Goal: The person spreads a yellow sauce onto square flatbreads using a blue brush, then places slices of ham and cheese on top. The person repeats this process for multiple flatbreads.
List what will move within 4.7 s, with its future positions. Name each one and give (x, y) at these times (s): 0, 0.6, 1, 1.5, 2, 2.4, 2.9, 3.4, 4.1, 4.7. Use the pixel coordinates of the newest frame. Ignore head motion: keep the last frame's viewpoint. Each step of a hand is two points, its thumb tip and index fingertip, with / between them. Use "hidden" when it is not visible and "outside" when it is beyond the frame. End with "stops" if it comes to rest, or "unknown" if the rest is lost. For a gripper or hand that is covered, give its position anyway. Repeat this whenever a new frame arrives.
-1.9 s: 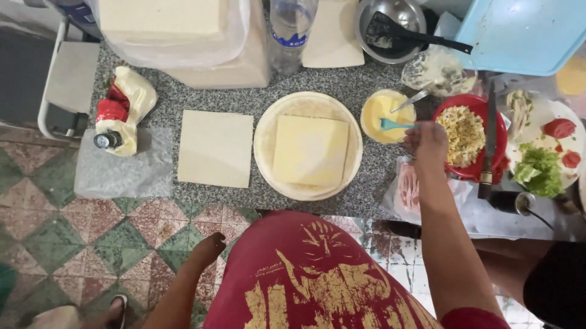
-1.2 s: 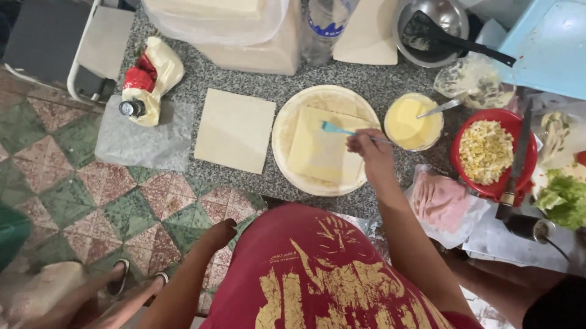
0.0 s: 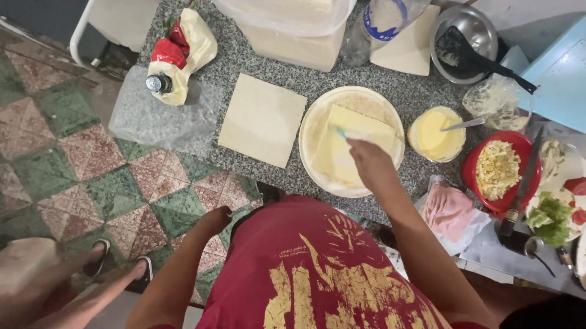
blue basting brush: (343, 135) (353, 122) (330, 171) (345, 149) (449, 142) (451, 155) (387, 144) (363, 172) (368, 129) (342, 154)
right hand: (350, 151)/(348, 141) (357, 135)/(355, 127) (338, 187)/(334, 182) (354, 170)/(352, 162) (474, 150)/(465, 149) (476, 166)/(469, 164) (413, 150)/(406, 148) (371, 189)/(369, 179) (371, 150)/(370, 137) (345, 178)/(342, 167)

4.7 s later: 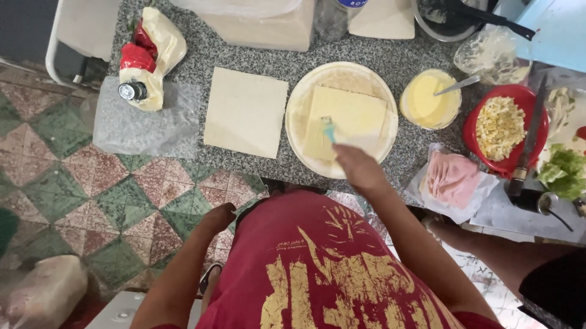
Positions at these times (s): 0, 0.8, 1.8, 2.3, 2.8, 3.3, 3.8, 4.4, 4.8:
blue basting brush: (331, 135) (362, 130) (460, 119) (384, 139) (399, 112) (387, 142) (376, 149) (375, 107) (393, 109)
left hand: (235, 215)/(235, 209) (237, 216)/(236, 210) (269, 225)/(267, 220) (271, 244)/(272, 239) (251, 229)/(250, 223) (240, 217)/(238, 210) (235, 216)/(235, 209) (235, 221)/(233, 214) (234, 221)/(232, 215)
right hand: (337, 160)/(333, 149) (365, 159)/(362, 147) (498, 127)/(486, 129) (388, 162)/(383, 153) (417, 107)/(406, 110) (400, 157)/(398, 149) (383, 169)/(385, 158) (405, 113)/(393, 110) (398, 122)/(394, 116)

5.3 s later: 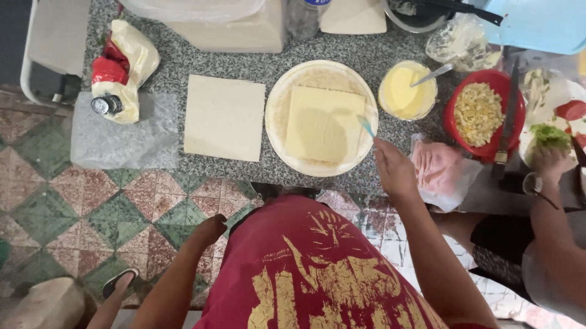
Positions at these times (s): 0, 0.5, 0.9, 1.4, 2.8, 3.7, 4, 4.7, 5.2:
blue basting brush: (368, 129) (364, 154) (337, 121) (332, 109) (323, 152) (362, 146) (432, 107) (425, 108) (425, 108)
ham slices on plastic sheet: (437, 166) (437, 166) (437, 166) (437, 166) (437, 166) (437, 166) (437, 166) (437, 166) (448, 169)
left hand: (226, 228)/(226, 221) (227, 225)/(226, 218) (227, 226)/(227, 219) (226, 231)/(225, 223) (224, 226)/(223, 220) (228, 224)/(227, 217) (237, 223)/(235, 216) (344, 183)/(339, 178) (440, 175)/(418, 178)
right hand: (375, 153)/(375, 140) (383, 148)/(379, 158) (345, 149)/(340, 138) (348, 95)/(344, 102) (350, 155)/(343, 154) (379, 164)/(381, 160) (470, 118)/(464, 117) (476, 178)/(477, 171) (468, 201)/(475, 195)

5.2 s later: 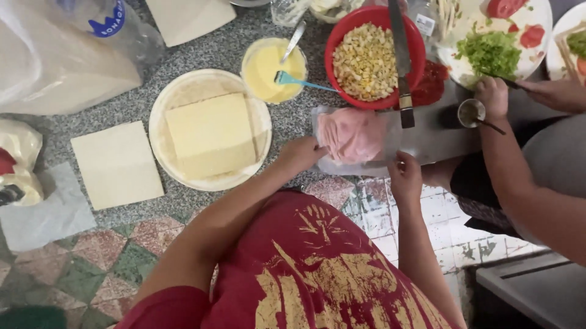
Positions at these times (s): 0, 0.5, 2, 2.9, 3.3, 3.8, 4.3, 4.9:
ham slices on plastic sheet: (353, 135) (359, 134) (361, 134) (379, 153) (382, 138) stops
stack of cheese slices on plastic sheet: hidden (319, 132) (319, 132) (313, 144) (318, 149) stops
pale cheese slice: hidden hidden hidden hidden hidden hidden (321, 149) (274, 156)
left hand: (333, 149)/(320, 158) (346, 143)/(345, 147) (339, 138)/(340, 130) (336, 134)/(332, 128) (290, 138)/(289, 135) (319, 139)/(319, 135) (320, 136)/(322, 134) (273, 151)/(277, 145)
right hand: (390, 161)/(399, 152) (353, 180)/(375, 156) (375, 156)/(378, 150) (388, 149)/(381, 144) (386, 140)/(377, 140) (405, 157)/(429, 147) (353, 167)/(359, 150) (334, 161)/(335, 146)

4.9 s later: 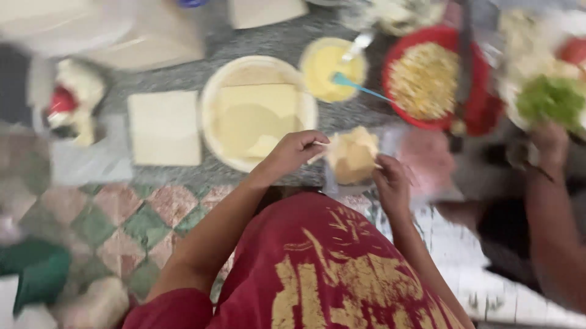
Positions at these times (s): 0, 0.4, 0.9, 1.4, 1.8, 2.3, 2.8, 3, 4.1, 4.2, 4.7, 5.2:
pale cheese slice: (320, 152) (232, 127) (236, 108) (240, 109) (240, 105) (240, 105) (240, 105) (240, 105) hidden hidden hidden hidden
pale cheese slice: hidden hidden hidden hidden hidden (358, 155) (363, 155) (364, 164) (243, 103) (242, 99) (249, 105) (254, 103)
pale cheese slice: hidden hidden hidden hidden hidden hidden hidden hidden hidden hidden (339, 149) (355, 154)
left hand: (322, 147)/(327, 141) (231, 123)/(233, 117) (226, 95)/(230, 88) (230, 106)/(234, 97) (267, 113)/(269, 105) (358, 145)/(355, 131) (360, 154)/(363, 149) (362, 159)/(363, 151) (238, 110)/(231, 93) (237, 108)/(228, 89) (246, 117)/(248, 100) (350, 150)/(349, 148)
right hand: (375, 171)/(380, 157) (335, 183)/(332, 171) (316, 195)/(315, 183) (325, 197)/(326, 183) (352, 189)/(357, 176) (370, 187)/(375, 176) (381, 187)/(388, 175) (362, 175)/(386, 148) (253, 99)/(255, 85) (254, 98)/(256, 81) (334, 158)/(341, 148) (367, 169)/(377, 155)

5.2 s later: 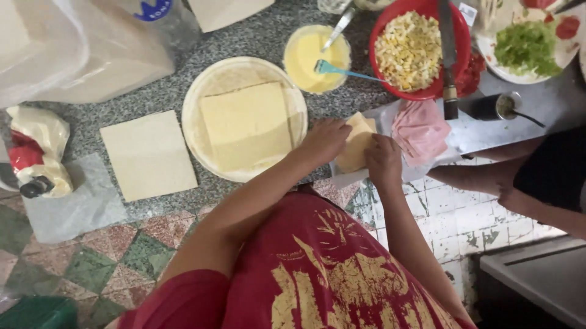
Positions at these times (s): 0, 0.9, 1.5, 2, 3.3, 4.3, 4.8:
pale cheese slice: (356, 140) (348, 156) (260, 104) (264, 105) stops
pale cheese slice: hidden hidden (343, 142) (343, 142) (361, 143) (344, 163) (220, 165)
left hand: (351, 137)/(348, 134) (349, 153)/(349, 148) (246, 103)/(246, 96) (246, 97)/(248, 94) (363, 130)/(363, 127) (334, 159)/(334, 154) (218, 157)/(216, 153)
right hand: (370, 151)/(377, 135) (355, 158)/(360, 151) (266, 97)/(267, 82) (297, 138)/(296, 124) (364, 148)/(372, 133) (349, 162)/(351, 153) (236, 152)/(236, 145)

